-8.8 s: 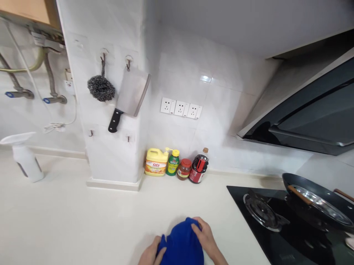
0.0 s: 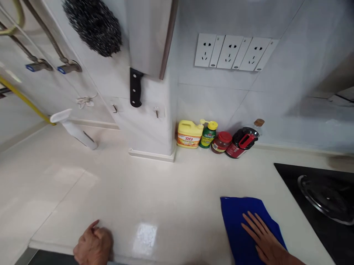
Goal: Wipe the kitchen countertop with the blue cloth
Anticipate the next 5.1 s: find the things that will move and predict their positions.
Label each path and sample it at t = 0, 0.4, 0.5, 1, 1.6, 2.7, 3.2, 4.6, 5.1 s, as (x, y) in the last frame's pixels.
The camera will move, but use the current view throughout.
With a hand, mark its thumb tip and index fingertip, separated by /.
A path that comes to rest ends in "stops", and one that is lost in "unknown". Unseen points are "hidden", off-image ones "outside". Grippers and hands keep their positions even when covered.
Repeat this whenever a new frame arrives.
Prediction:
blue cloth: (252, 230) (230, 224) (220, 221) (172, 228) (153, 235) (213, 229) (159, 216) (199, 204) (182, 217)
left hand: (95, 230)/(96, 223) (97, 230)/(96, 225) (97, 231)/(97, 225) (98, 231)/(99, 226) (97, 231)/(100, 223) (132, 211)/(120, 204) (130, 213)/(121, 205) (148, 250)/(146, 223) (111, 223)/(103, 216)
right hand: (258, 244)/(242, 225) (234, 227)/(218, 213) (224, 223)/(208, 210) (174, 232)/(161, 216) (153, 244)/(144, 225) (197, 244)/(189, 222) (136, 245)/(135, 219) (185, 210)/(181, 195) (172, 241)/(158, 227)

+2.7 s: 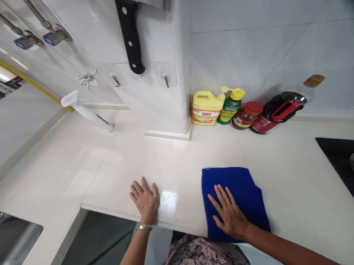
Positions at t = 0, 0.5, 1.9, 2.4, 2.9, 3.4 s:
blue cloth: (234, 203) (179, 189) (218, 180) (200, 191) (162, 173) (206, 164)
left hand: (153, 185)/(142, 178) (152, 186)/(142, 179) (171, 215)/(167, 195) (136, 194)/(129, 188) (131, 197)/(130, 188) (130, 197)/(129, 188)
right hand: (216, 213)/(208, 196) (161, 211)/(157, 191) (203, 185)/(198, 172) (192, 210)/(179, 198) (148, 185)/(144, 174) (195, 167)/(190, 156)

